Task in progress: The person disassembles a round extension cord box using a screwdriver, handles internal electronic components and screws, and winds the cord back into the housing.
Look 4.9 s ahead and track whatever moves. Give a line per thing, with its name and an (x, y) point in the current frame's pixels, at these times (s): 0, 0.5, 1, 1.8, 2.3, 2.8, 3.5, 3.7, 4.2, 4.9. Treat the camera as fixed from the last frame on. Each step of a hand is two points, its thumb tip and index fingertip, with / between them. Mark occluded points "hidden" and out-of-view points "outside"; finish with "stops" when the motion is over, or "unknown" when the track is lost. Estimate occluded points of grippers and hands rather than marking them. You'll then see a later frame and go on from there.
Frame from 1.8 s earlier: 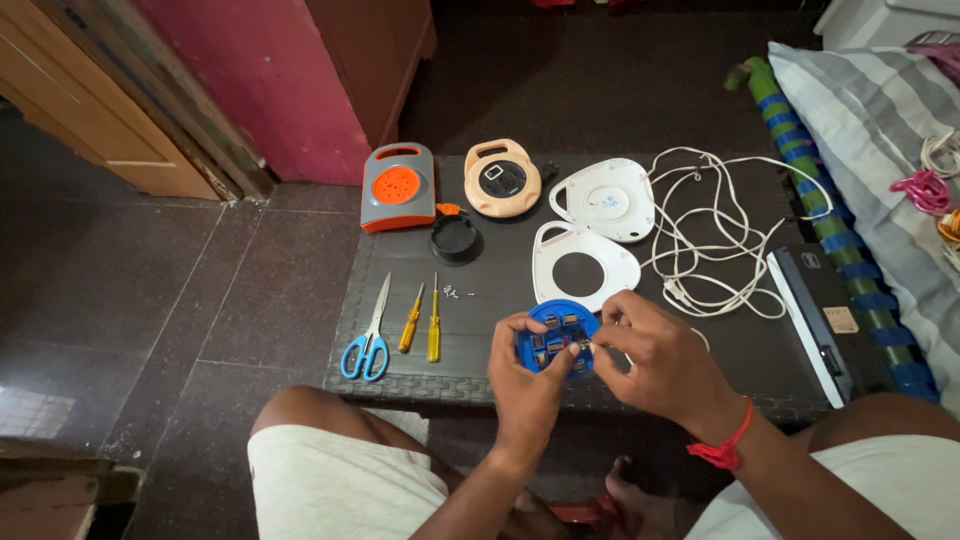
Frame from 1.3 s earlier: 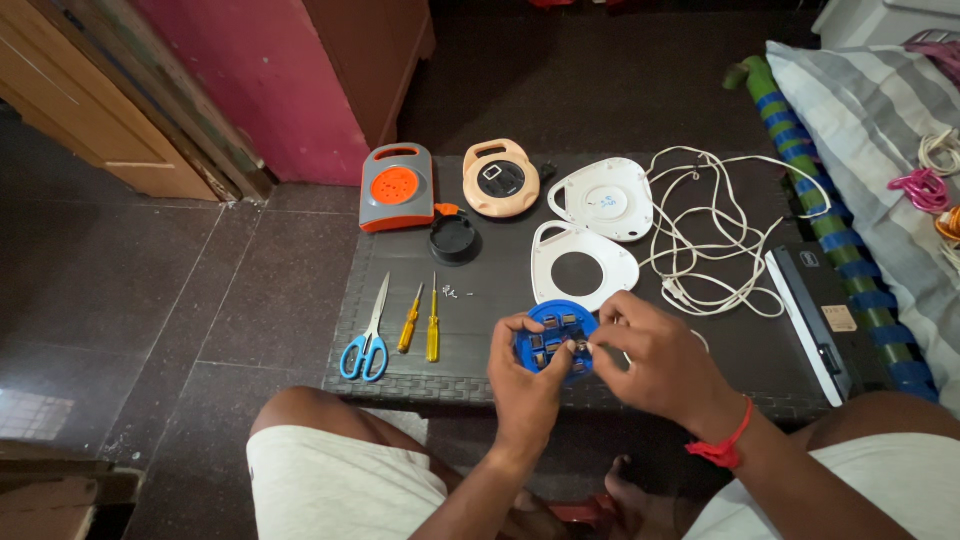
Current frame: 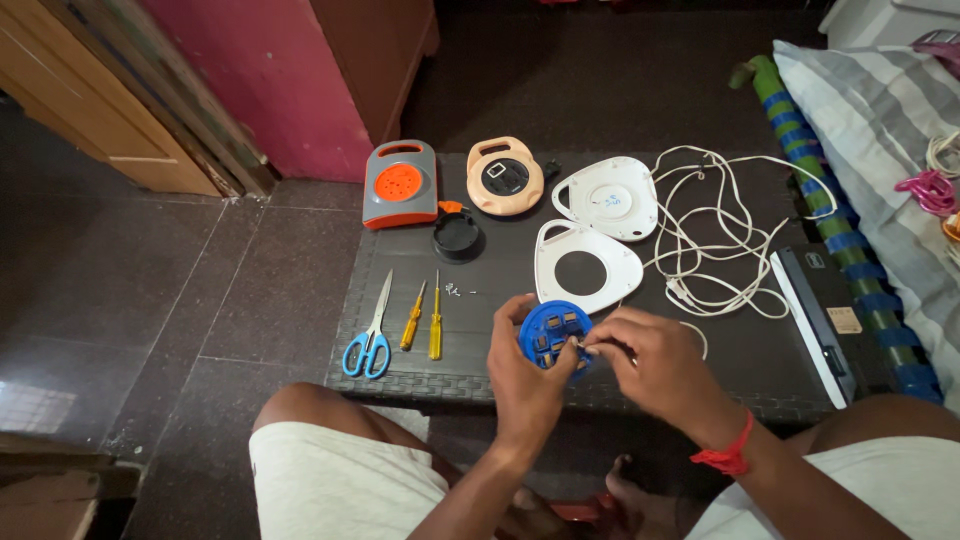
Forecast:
blue round socket plate: (555, 334) (561, 337) (560, 341) (561, 351) (564, 352) (571, 338) (502, 306) (478, 305) (491, 303) (532, 305)
left hand: (572, 339)/(531, 298) (581, 339)/(545, 300) (579, 347)/(548, 308) (578, 350)/(549, 315) (576, 348)/(551, 314) (579, 335)/(550, 299) (482, 300)/(498, 295) (458, 295)/(475, 289) (489, 305)/(477, 286) (527, 309)/(522, 290)
right hand: (593, 348)/(589, 336) (602, 347)/(595, 339) (598, 349)/(596, 345) (598, 359)/(599, 351) (602, 351)/(605, 342) (611, 319)/(610, 315) (607, 328)/(601, 324) (601, 330)/(605, 330) (602, 347)/(582, 290) (594, 300)/(569, 299)

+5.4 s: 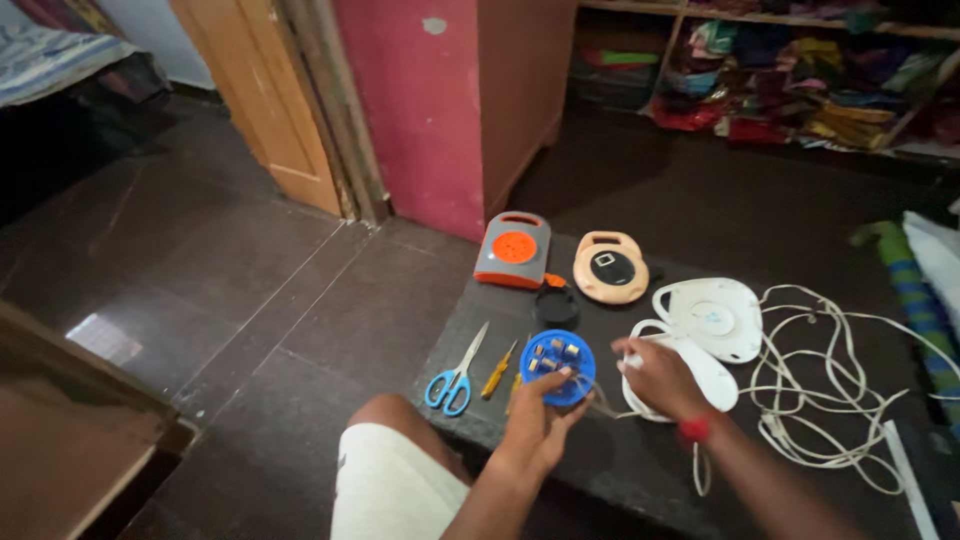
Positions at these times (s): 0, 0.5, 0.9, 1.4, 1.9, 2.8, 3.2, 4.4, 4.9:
blue round socket plate: (558, 366) (550, 360) (566, 373) (630, 395) (650, 413) (640, 422) (650, 425) (688, 441) (684, 432)
black round cover: (557, 307) (563, 311) (596, 327) (708, 372) (708, 438) (781, 446) (791, 453) (771, 489) (768, 473)
white power cord: (810, 390) (795, 387) (803, 388) (821, 383) (847, 409) (856, 410) (850, 403) stops
left hand: (561, 374)/(562, 360) (572, 377)/(546, 347) (591, 389)/(570, 366) (643, 423)/(643, 408) (664, 445)/(665, 426) (650, 441)/(649, 445) (657, 453)/(661, 433) (673, 468)/(676, 424) (659, 448)/(659, 405)
right hand: (621, 367)/(618, 348) (572, 346)/(572, 318) (605, 342)/(610, 342) (757, 407)/(737, 401) (725, 477)/(738, 412) (823, 478)/(754, 405) (845, 422)/(755, 405) (767, 448)/(726, 441) (764, 448)/(736, 424)

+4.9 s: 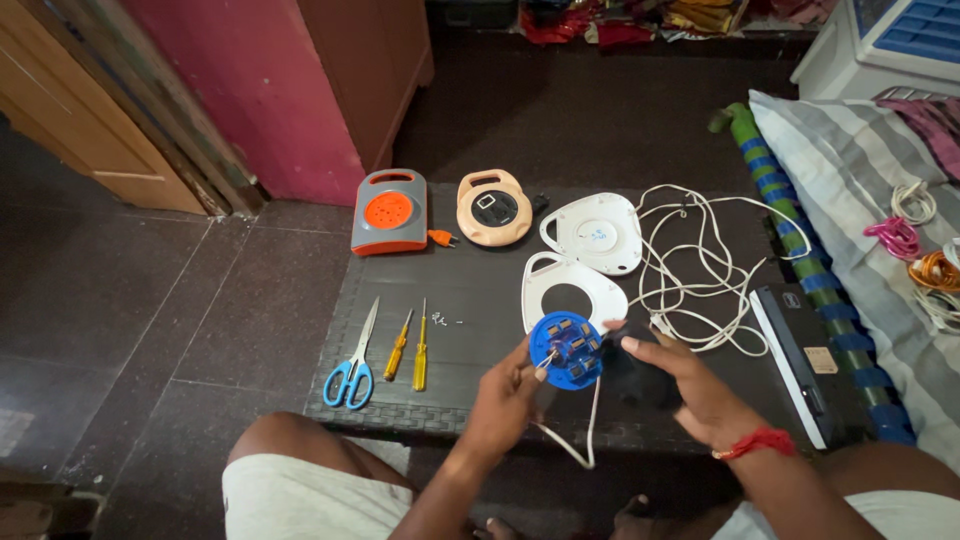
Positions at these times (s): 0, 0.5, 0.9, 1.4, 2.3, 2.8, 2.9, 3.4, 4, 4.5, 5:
blue round socket plate: (567, 349) (564, 368) (561, 368) (558, 370) (553, 359) (552, 373) (550, 373) (554, 369) (555, 363) (561, 364) (554, 376)
black round cover: (641, 368) (601, 369) (598, 370) (594, 372) (591, 369) (587, 375) (588, 376) (591, 369) (594, 365) (601, 363) (591, 377)
left hand: (546, 372)/(543, 329) (556, 378)/(562, 343) (554, 373)/(565, 340) (550, 376)/(558, 343) (545, 371)/(559, 351) (549, 376)/(564, 364) (549, 374)/(563, 362) (553, 376)/(567, 360) (551, 367)/(553, 371) (546, 361)/(546, 346) (541, 370)/(568, 368)
right hand: (634, 346)/(613, 329) (575, 439)/(584, 321) (574, 438)/(577, 321) (571, 429)/(576, 320) (579, 422)/(577, 318) (576, 421)/(575, 322) (576, 420)/(575, 322) (581, 413)/(582, 318) (574, 400)/(589, 312) (581, 401)/(591, 312) (571, 424)/(571, 325)

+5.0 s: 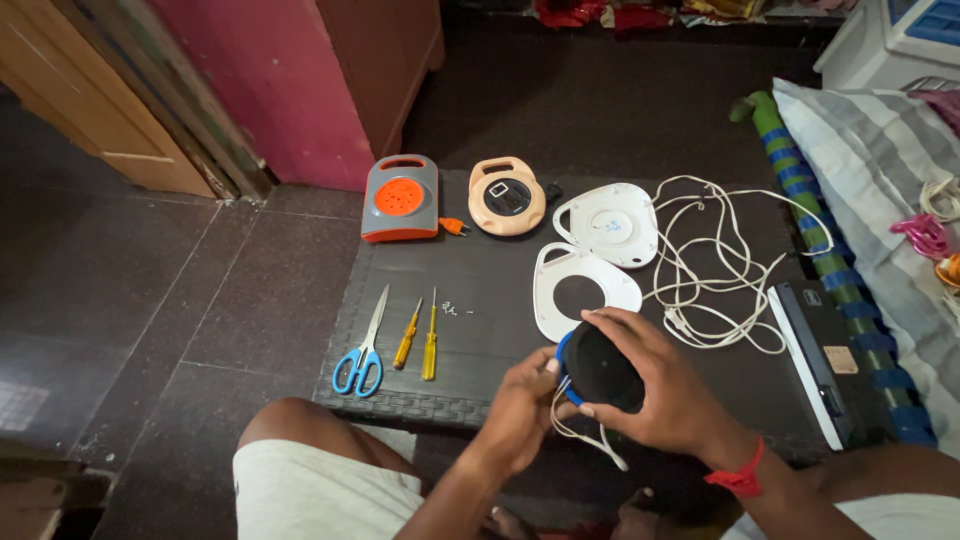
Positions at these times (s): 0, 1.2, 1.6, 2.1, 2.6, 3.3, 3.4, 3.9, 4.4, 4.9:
blue round socket plate: (564, 364) hidden hidden hidden hidden (429, 332) (394, 338) (425, 337) (462, 335) (505, 333)
black round cover: (603, 366) (575, 379) (582, 376) (585, 378) (580, 353) (459, 318) (424, 319) (449, 339) (452, 316) (547, 340)
white power cord: (714, 282) (708, 281) (703, 279) (706, 281) (708, 277) (697, 274) (696, 278) (699, 275) (684, 275) (690, 287)
small metal screw: (470, 312) (470, 312) (470, 312) (470, 312) (470, 312) (470, 312) (470, 312) (470, 303) (496, 309) (579, 352)
left hand: (551, 358)/(579, 357) (541, 352)/(579, 342) (577, 385)/(580, 339) (579, 377)/(572, 359) (563, 359)/(562, 353) (461, 338)/(447, 325) (430, 336)/(414, 327) (450, 351)/(448, 342) (439, 337)/(451, 324) (507, 329)/(542, 325)
right hand: (582, 414)/(583, 312) (559, 437)/(553, 325) (594, 363)/(604, 320) (591, 367)/(595, 354) (586, 359)/(587, 350) (557, 371)/(551, 339) (545, 364)/(540, 334) (479, 311)/(478, 296) (500, 309)/(498, 303) (589, 359)/(588, 345)

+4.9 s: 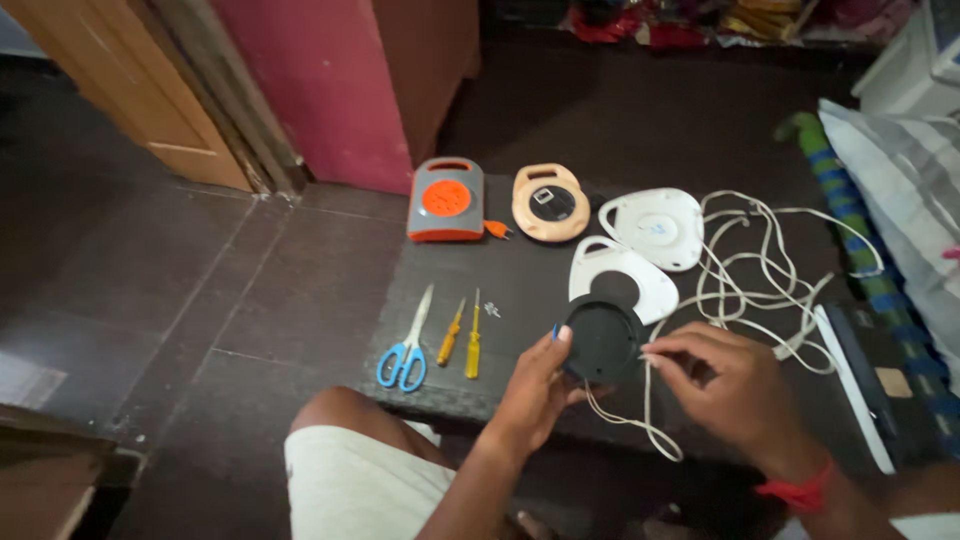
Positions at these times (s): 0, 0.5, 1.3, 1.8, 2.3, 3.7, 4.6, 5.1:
blue round socket plate: (558, 332) (561, 347) (566, 367) hidden hidden hidden hidden (547, 355)
black round cover: (600, 341) (631, 374) (600, 372) (580, 360) (567, 351) (599, 358) (599, 360) (582, 363)
long yellow screwdriver: (474, 345) (474, 345) (474, 345) (474, 345) (476, 340) (700, 364) (644, 386) (628, 391)
left hand: (562, 328)/(593, 326) (595, 347)/(624, 364) (572, 353)/(593, 356) (522, 353)/(561, 341) (526, 355)/(551, 353) (581, 356)/(586, 342) (588, 361)/(595, 343) (575, 362)/(579, 342)
right hand: (648, 361)/(646, 348) (637, 404)/(634, 392) (639, 384)/(635, 372) (514, 371)/(490, 348) (477, 351)/(470, 346) (713, 370)/(734, 322) (655, 391)/(654, 366) (633, 409)/(645, 387)

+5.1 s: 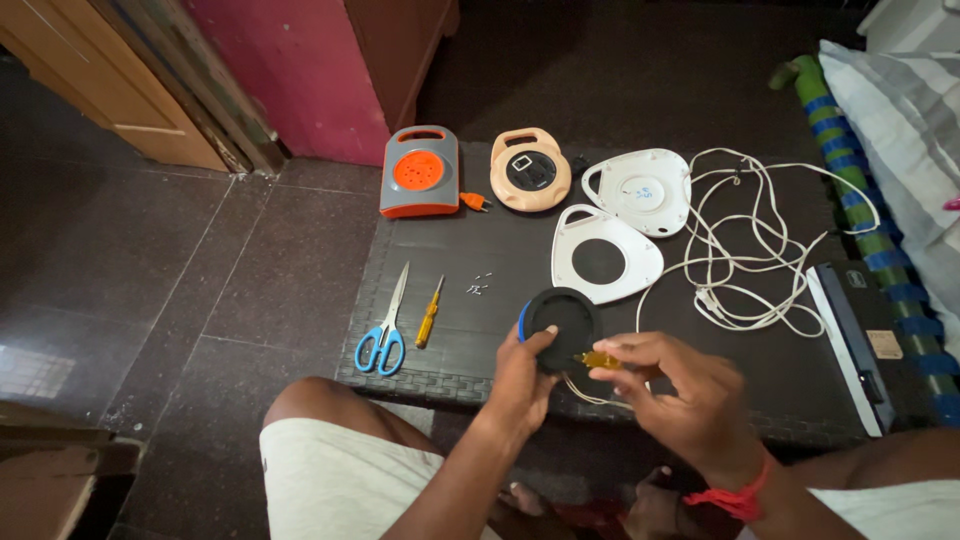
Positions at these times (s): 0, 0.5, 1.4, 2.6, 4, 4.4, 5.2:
long yellow screwdriver: (597, 359) (594, 346) (600, 351) (613, 344) (607, 360) stops
left hand: (552, 329)/(557, 309) (542, 328)/(540, 312) (546, 330)/(547, 315) (548, 328)/(567, 326) (538, 322)/(547, 310) stops
right hand: (602, 376)/(614, 353) (620, 351)/(601, 313) (605, 366)/(595, 331) (600, 356)/(604, 329) (589, 367)/(619, 350) (615, 361)/(593, 330) (582, 370)/(610, 336)

